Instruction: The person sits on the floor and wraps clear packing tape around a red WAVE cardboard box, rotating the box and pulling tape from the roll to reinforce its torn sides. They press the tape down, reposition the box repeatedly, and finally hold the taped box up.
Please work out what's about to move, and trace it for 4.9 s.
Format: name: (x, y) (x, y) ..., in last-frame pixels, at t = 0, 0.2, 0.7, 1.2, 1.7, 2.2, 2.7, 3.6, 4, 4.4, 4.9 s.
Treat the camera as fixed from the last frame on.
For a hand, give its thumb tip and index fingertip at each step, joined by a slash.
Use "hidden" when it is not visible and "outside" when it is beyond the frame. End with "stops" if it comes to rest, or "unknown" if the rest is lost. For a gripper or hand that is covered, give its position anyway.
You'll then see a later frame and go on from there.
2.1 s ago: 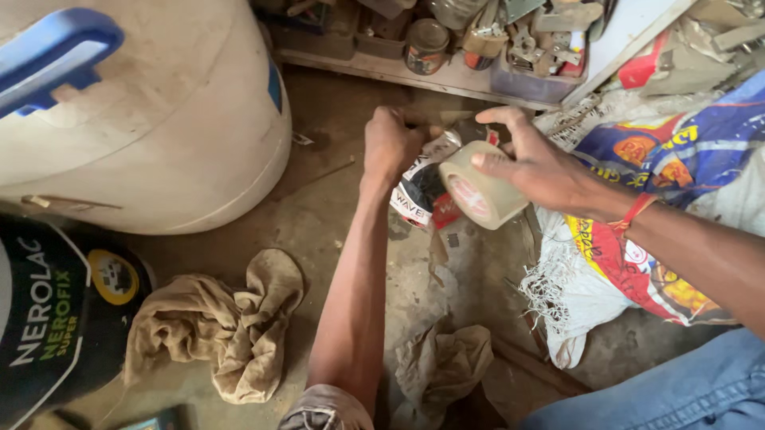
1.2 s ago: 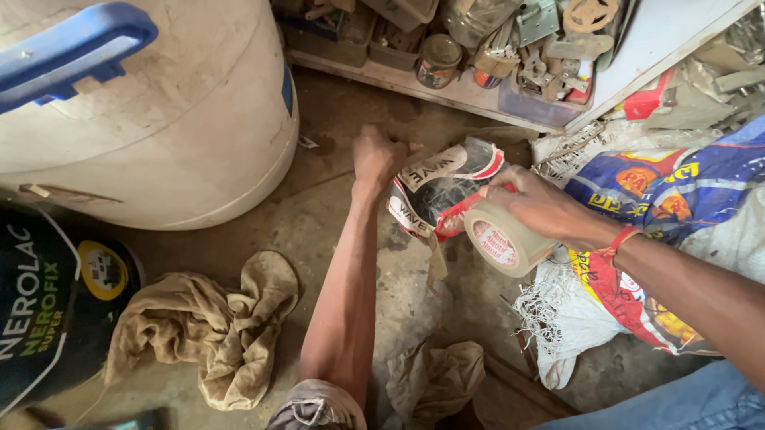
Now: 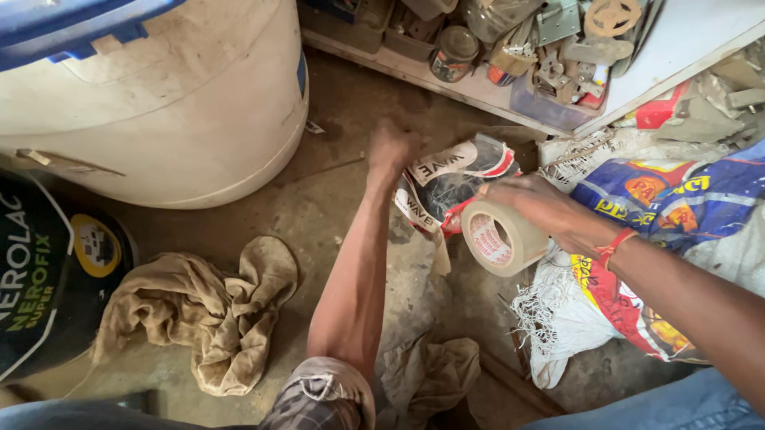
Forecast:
red, black and white WAVE cardboard box: (457, 184) (457, 184) (457, 184) (469, 187) (487, 191) (487, 194) (480, 192) (451, 147) (436, 138) (439, 145) (449, 139)
roll of clear packing tape: (503, 235) (498, 229) (494, 239) (495, 238) (501, 249) (495, 285) (492, 288) (480, 262) (468, 246) (476, 253) (466, 241)
left hand: (425, 137)/(419, 129) (425, 142)/(408, 139) (418, 159)/(413, 169) (454, 205)/(446, 169) (461, 221)/(460, 187) (466, 250)/(448, 190) (442, 227)/(430, 181) (413, 194)/(414, 146) (415, 171)/(411, 161) (419, 173)/(419, 168) (415, 167)/(416, 107)
right hand: (484, 192)/(481, 212) (478, 187)/(476, 204) (479, 196)/(476, 205) (488, 198)/(485, 203) (502, 229)/(505, 198) (495, 267)/(501, 239) (484, 262)/(477, 255) (461, 222)/(464, 229) (443, 204)/(442, 218) (446, 216)/(448, 227) (440, 202)/(444, 219)

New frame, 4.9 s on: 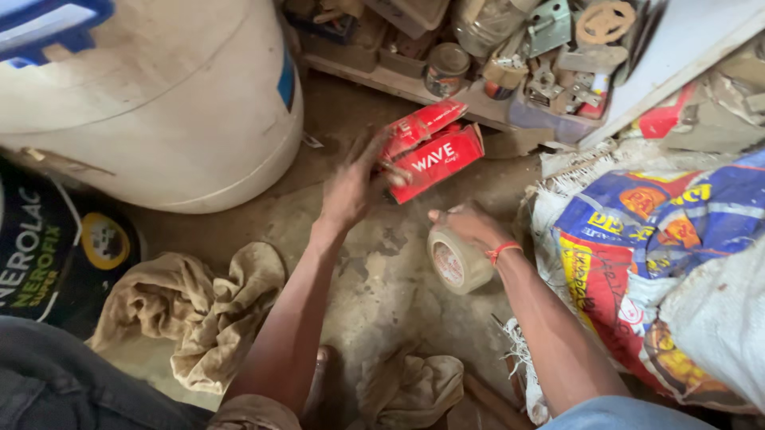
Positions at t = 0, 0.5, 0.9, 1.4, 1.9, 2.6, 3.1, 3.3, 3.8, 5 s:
roll of clear packing tape: (461, 257) (470, 259) (461, 264) (463, 268) (465, 266) (460, 260) (438, 273) (435, 272) (440, 271) (442, 265)
left hand: (397, 178)/(391, 118) (401, 210)/(405, 143) (409, 195)/(401, 133) (403, 196)/(405, 139) (395, 200)/(413, 160) (427, 183)/(419, 169) (428, 187)/(417, 168) (428, 187)/(415, 164) (428, 198)/(412, 210) (430, 203)/(426, 217)
right hand: (433, 216)/(439, 233) (441, 215)/(444, 231) (446, 214)/(441, 231) (450, 218)/(444, 234) (441, 223)/(442, 238) (433, 217)/(440, 233) (430, 225)/(424, 239) (429, 226)/(445, 223) (444, 227)/(445, 228) (453, 275)/(452, 256)

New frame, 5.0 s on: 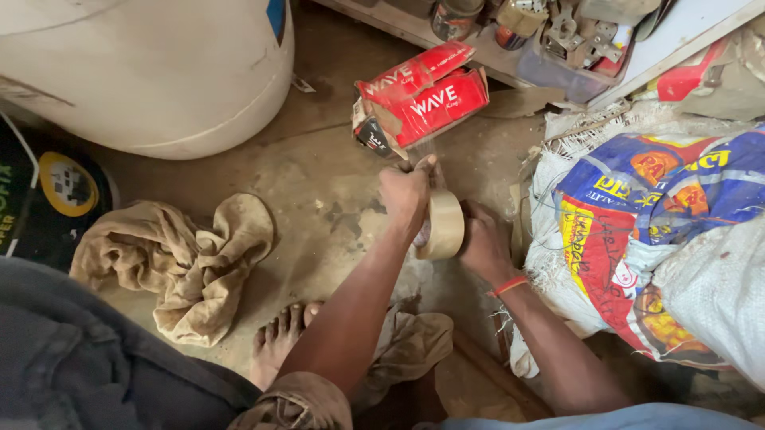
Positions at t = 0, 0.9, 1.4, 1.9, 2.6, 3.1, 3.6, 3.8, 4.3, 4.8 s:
roll of clear packing tape: (439, 225) (441, 223) (439, 223) (421, 221) (430, 227) (452, 246) (451, 249) (453, 249) (453, 250) (454, 257)
small dark ribbed metal piece: hidden hidden hidden hidden (474, 166) (465, 189) stops
left hand: (430, 159)/(425, 174) (430, 157)/(419, 173) (429, 159)/(421, 169) (429, 160)/(425, 165) (434, 165)/(434, 173) (438, 197)/(434, 195) (441, 199)/(434, 196) (441, 200)/(433, 195) (441, 200)/(437, 199) (449, 193)/(450, 199)
right hand: (449, 234)/(449, 215) (442, 240)/(443, 207) (449, 233)/(451, 216) (457, 218)/(458, 198) (455, 150)/(448, 149) (471, 179)/(477, 173) (421, 137)/(426, 115) (406, 163)/(434, 120) (414, 145)/(429, 118) (468, 165)/(506, 140)

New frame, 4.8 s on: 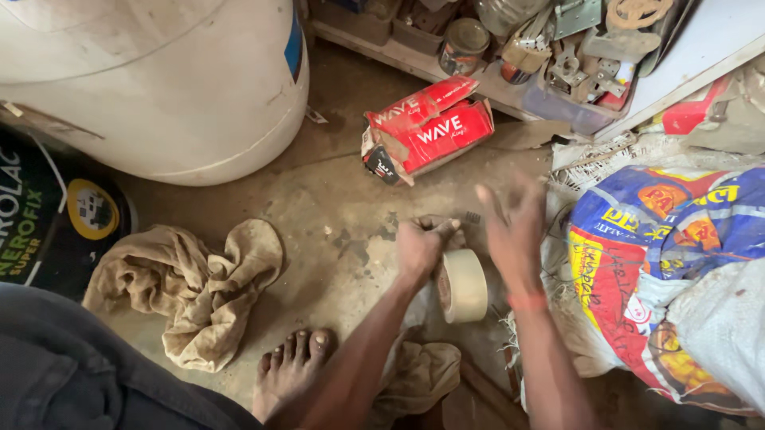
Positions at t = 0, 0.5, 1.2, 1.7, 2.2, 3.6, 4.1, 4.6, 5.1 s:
red, black and white WAVE cardboard box: (428, 129) (428, 129) (428, 129) (431, 126) (453, 182) (422, 154) (428, 150) (426, 148) (431, 151)
roll of clear packing tape: (461, 285) (497, 296) (487, 301) stops
left hand: (456, 222)/(458, 228) (523, 241)/(518, 238) (425, 155)/(420, 144) (416, 138)/(385, 114) (455, 243)/(402, 181) (392, 189)/(375, 169) (394, 196)/(379, 173) (392, 208)/(370, 146) (409, 208)/(389, 157)
right hand: (475, 195)/(512, 171) (512, 282)/(513, 257) (544, 301)/(542, 286) (488, 130)/(470, 90) (492, 228)/(465, 136) (440, 219)/(404, 132) (430, 226)/(407, 143) (437, 222)/(412, 136) (455, 138)/(480, 136)

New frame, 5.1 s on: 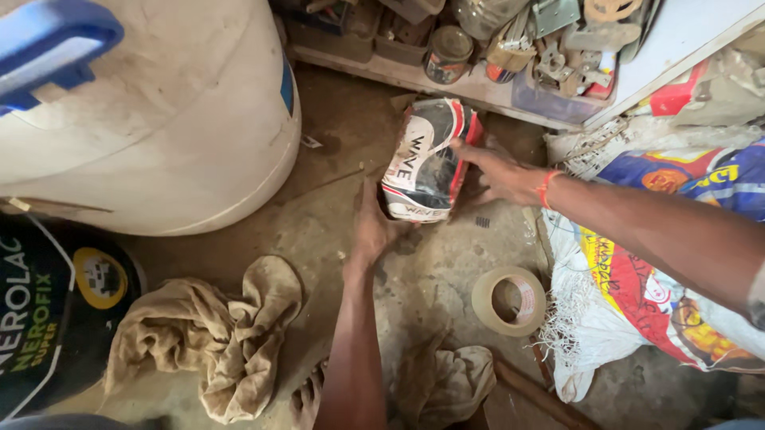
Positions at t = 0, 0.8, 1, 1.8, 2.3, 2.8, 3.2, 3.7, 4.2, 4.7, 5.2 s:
red, black and white WAVE cardboard box: (429, 160) (438, 187) (455, 183) (449, 182) (440, 204) (437, 201) (450, 212) (436, 217) (440, 223) (438, 221) (433, 231)
left hand: (420, 222)/(392, 174) (478, 231)/(396, 190) (471, 174)/(411, 164) (421, 153)/(417, 139) (442, 230)/(418, 148) (453, 202)/(431, 150) (466, 222)/(455, 160) (452, 229)/(453, 180) (453, 249)/(446, 153) (455, 213)/(444, 186) (463, 196)/(439, 177)
right hand: (455, 147)/(475, 140) (474, 161)/(461, 200) (483, 152)/(477, 195) (475, 207)/(454, 137) (486, 192)/(448, 109) (458, 178)/(450, 152) (475, 210)/(457, 168) (449, 230)/(454, 182) (472, 223)/(462, 181) (473, 199)/(453, 187) (463, 211)/(440, 190)

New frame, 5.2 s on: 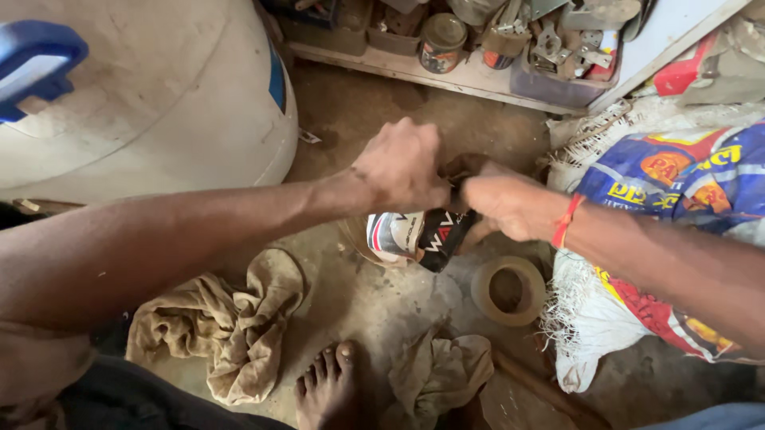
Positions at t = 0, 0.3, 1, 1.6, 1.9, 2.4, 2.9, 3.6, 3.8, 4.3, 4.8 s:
red, black and white WAVE cardboard box: (421, 222) (416, 213) (417, 194) (417, 206) (425, 192) (426, 189) (433, 188) (437, 163) (441, 160) (443, 162) (447, 171)
left hand: (447, 187)/(424, 168) (424, 186)/(422, 141) (440, 180)/(420, 96) (448, 229)/(393, 128) (447, 232)/(392, 140) (432, 182)/(432, 118) (415, 138)/(407, 129) (437, 121)/(412, 114) (434, 122)/(413, 109) (430, 123)/(416, 100) (437, 116)/(448, 107)
right hand: (450, 201)/(429, 181) (439, 187)/(456, 156) (435, 159)/(430, 147) (439, 73)/(477, 39) outside (449, 132)/(436, 116) (477, 138)/(458, 133) (482, 120)/(479, 110) (476, 125)/(463, 111) (503, 71)/(509, 46) (473, 65)/(481, 48)

